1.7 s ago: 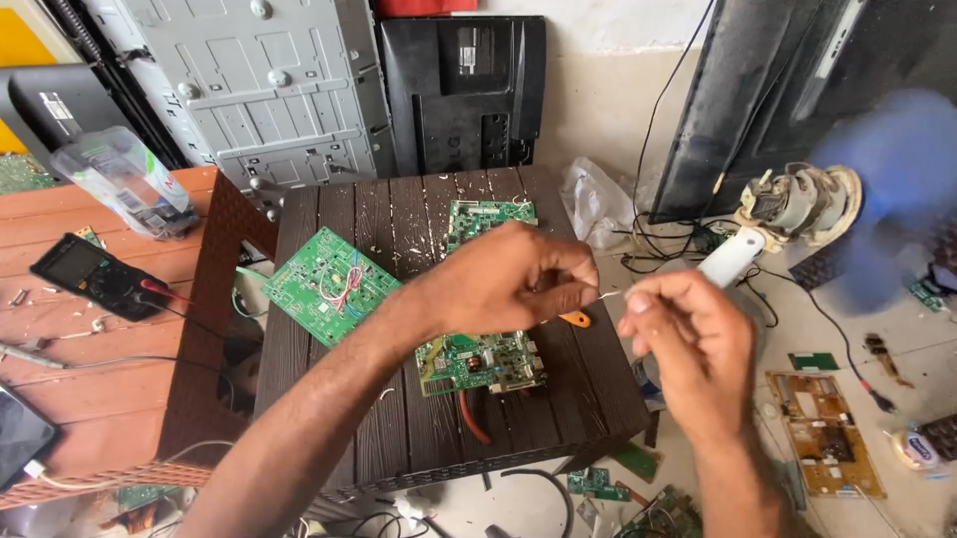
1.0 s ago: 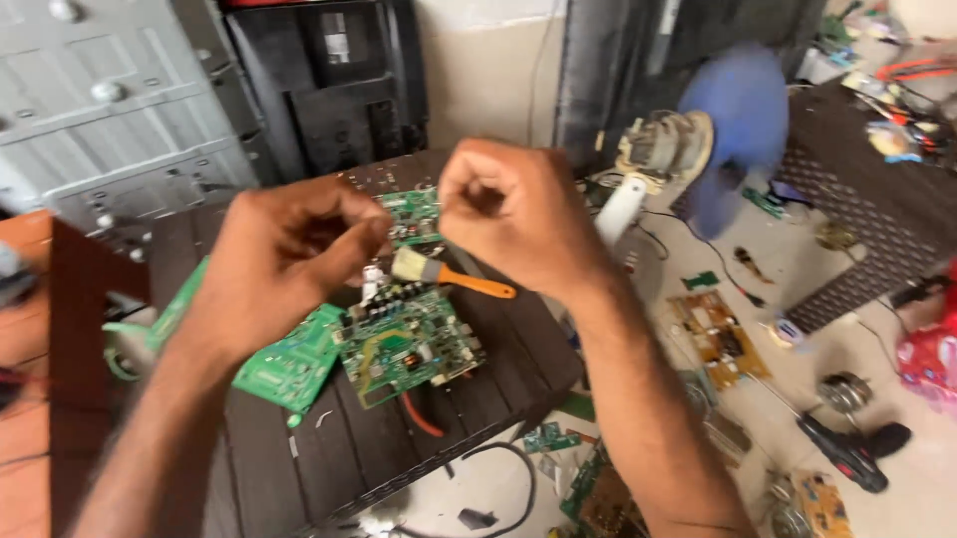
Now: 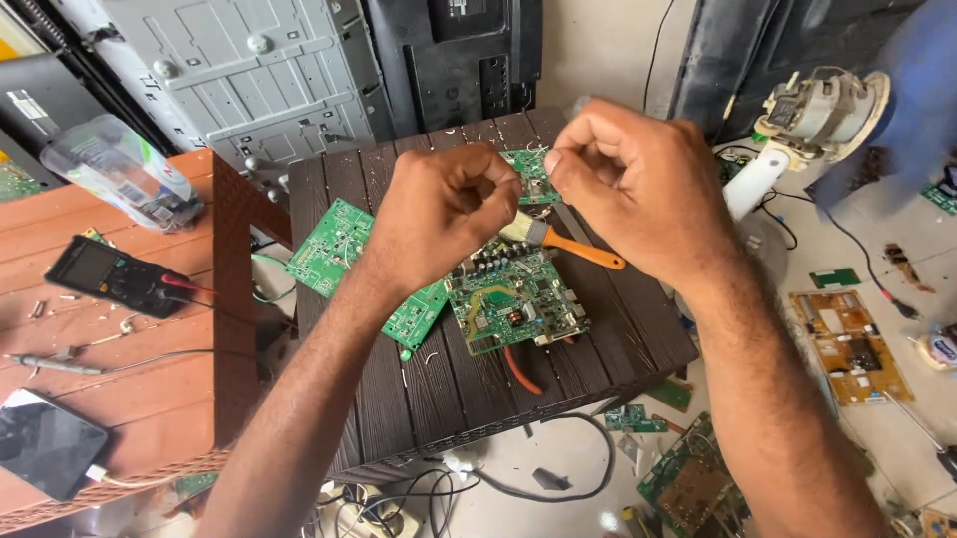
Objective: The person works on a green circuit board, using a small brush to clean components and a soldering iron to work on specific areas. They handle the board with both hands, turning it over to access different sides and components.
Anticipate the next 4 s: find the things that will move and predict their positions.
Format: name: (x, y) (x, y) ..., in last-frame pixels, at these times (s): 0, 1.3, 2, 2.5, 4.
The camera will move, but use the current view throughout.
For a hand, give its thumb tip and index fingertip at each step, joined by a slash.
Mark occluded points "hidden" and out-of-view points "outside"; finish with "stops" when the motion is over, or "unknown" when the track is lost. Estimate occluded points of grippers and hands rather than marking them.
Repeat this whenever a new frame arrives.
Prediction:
short thin wire: (532, 176) (502, 171) (493, 143) (585, 150) (558, 165)
left hand: (514, 188)/(504, 211) (481, 184)/(489, 192) (494, 169)/(492, 168) (583, 179)/(581, 157) (552, 183)/(541, 187)
right hand: (555, 159)/(566, 178) (576, 202)/(567, 191) (580, 175)/(577, 171) (602, 143)/(597, 133) (568, 177)/(568, 187)

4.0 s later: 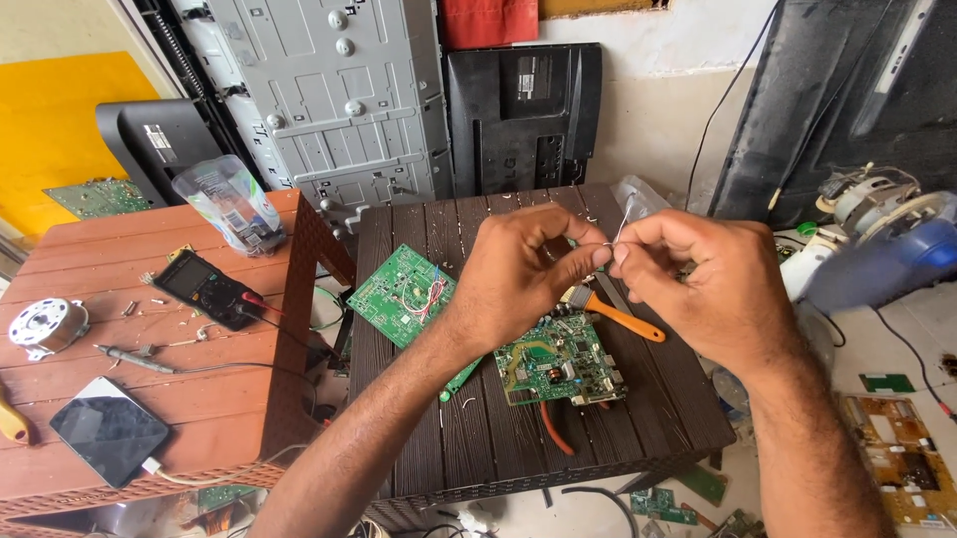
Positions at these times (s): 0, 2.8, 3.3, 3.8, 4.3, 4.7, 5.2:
short thin wire: (616, 239) (547, 254) (539, 246) (532, 239) (562, 277) (582, 302) (591, 291)
left hand: (611, 254)/(600, 256) (540, 262)/(546, 248) (535, 250)/(541, 239) (532, 251)/(528, 242) (540, 267)/(541, 250) (565, 295)/(580, 284) (578, 298)/(589, 276)

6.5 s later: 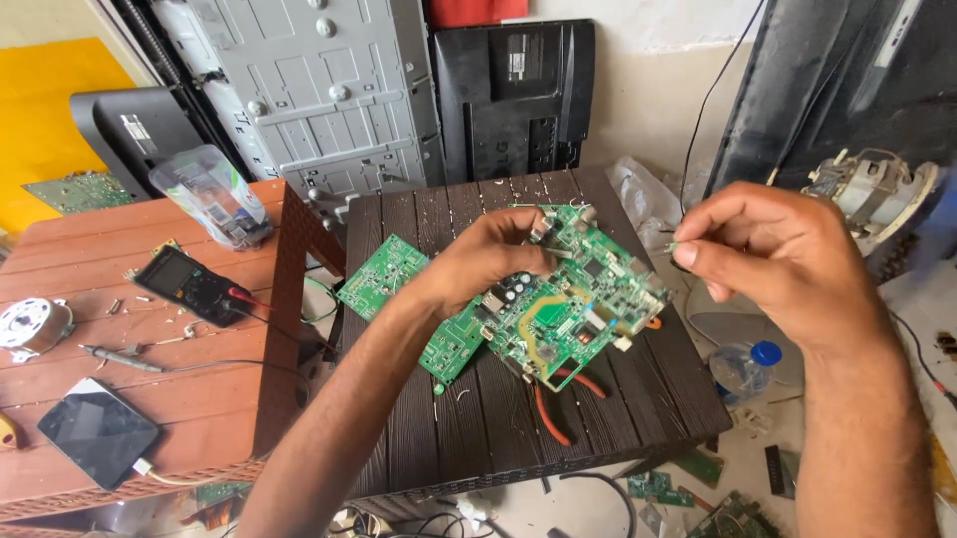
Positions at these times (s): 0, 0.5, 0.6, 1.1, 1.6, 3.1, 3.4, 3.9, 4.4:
green circuit board with yellow stripe: (571, 296) (582, 260) (582, 260) (581, 259) (599, 269) (631, 267) (634, 271) (629, 269) (627, 279)
short thin wire: (668, 239) (669, 238) (664, 238) (619, 259) (629, 237) hidden hidden hidden hidden
left hand: (555, 269)/(545, 258) (561, 226)/(530, 215) (564, 223)/(533, 214) (569, 222)/(535, 212) (584, 246)/(554, 234) (603, 265)/(588, 262) (606, 267)/(592, 262) (604, 272)/(599, 266) (606, 262)/(587, 255)
right hand: (680, 259)/(677, 246) (682, 243)/(688, 235) (676, 243)/(679, 240) (635, 263)/(639, 263) (648, 238)/(652, 236) (659, 218)/(670, 215) (661, 220)/(670, 219) (656, 229)/(669, 224) (656, 218)/(668, 224)

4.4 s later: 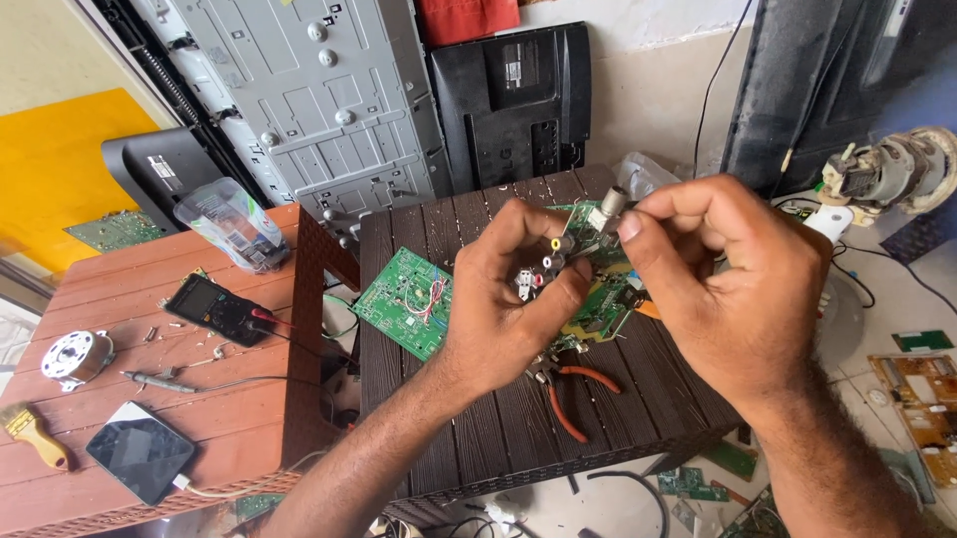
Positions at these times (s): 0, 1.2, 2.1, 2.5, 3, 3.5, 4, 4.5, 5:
green circuit board with yellow stripe: (595, 278) (594, 282) (577, 286) (570, 266) (571, 255) (562, 249) (569, 253) (568, 253) (581, 256)
left hand: (586, 262)/(566, 256) (580, 263)/(605, 208) (568, 249)/(589, 197) (543, 229)/(546, 146) (527, 220)/(514, 118) (515, 212)/(520, 133) (524, 216)/(536, 146) (527, 221)/(533, 147) (549, 230)/(562, 177)
right hand: (633, 214)/(646, 219) (629, 226)/(636, 234) (616, 224)/(624, 242) (624, 223)/(627, 235) (681, 199)/(696, 211) (703, 213)/(705, 224) (709, 217)/(718, 234) (697, 206)/(703, 220) (694, 186)/(698, 194)

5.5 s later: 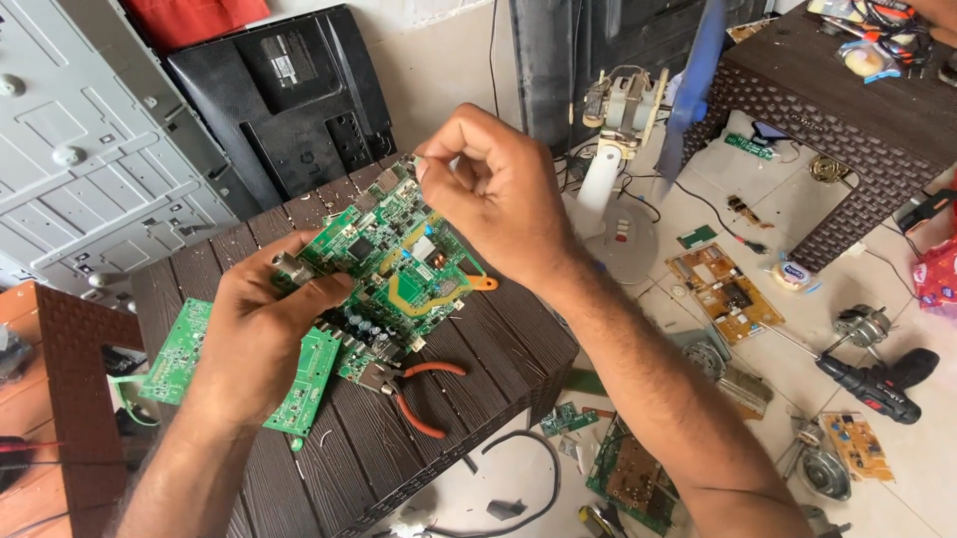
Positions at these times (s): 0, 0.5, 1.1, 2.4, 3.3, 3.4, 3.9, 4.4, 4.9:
green circuit board with yellow stripe: (386, 269) (410, 293) (380, 273) (348, 260) (346, 229) (345, 219) (349, 165) (346, 199) (294, 174)
left hand: (351, 280)/(345, 282) (393, 285)/(387, 293) (354, 280)/(361, 285) (317, 252)/(332, 214) (307, 235)/(325, 202) (287, 225)/(303, 190) (284, 204)/(264, 156) (330, 215)/(323, 200) (291, 218)/(268, 191)
right hand: (425, 176)/(429, 181) (406, 200)/(411, 210) (412, 196)/(420, 206) (365, 233)/(373, 241) (391, 175)/(397, 187) (428, 154)/(432, 160) (450, 168)/(447, 159) (449, 162)/(450, 159) (457, 187)/(462, 198)

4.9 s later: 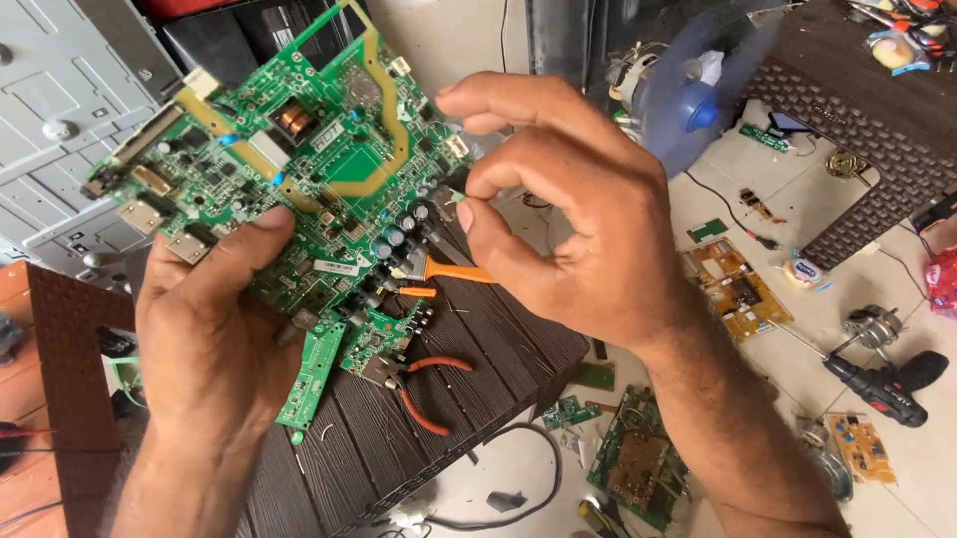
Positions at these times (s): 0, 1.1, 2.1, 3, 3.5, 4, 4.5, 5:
green circuit board with yellow stripe: (292, 172) (358, 251) (329, 262) (339, 263) (329, 260) (340, 257) (367, 251) (367, 242)
left hand: (287, 221)/(263, 190) (309, 253)/(306, 222) (302, 263)/(315, 218) (300, 263)/(312, 218) (289, 262)/(297, 219) (298, 260)/(310, 217) (320, 244)/(331, 216) (258, 216)/(329, 165)
right hand: (473, 197)/(479, 209) (458, 244)/(461, 258) (409, 275)/(415, 279) (413, 275)/(418, 277) (411, 289)/(420, 287) (395, 298)/(403, 305) (364, 318)/(373, 325) (334, 353)/(347, 352)

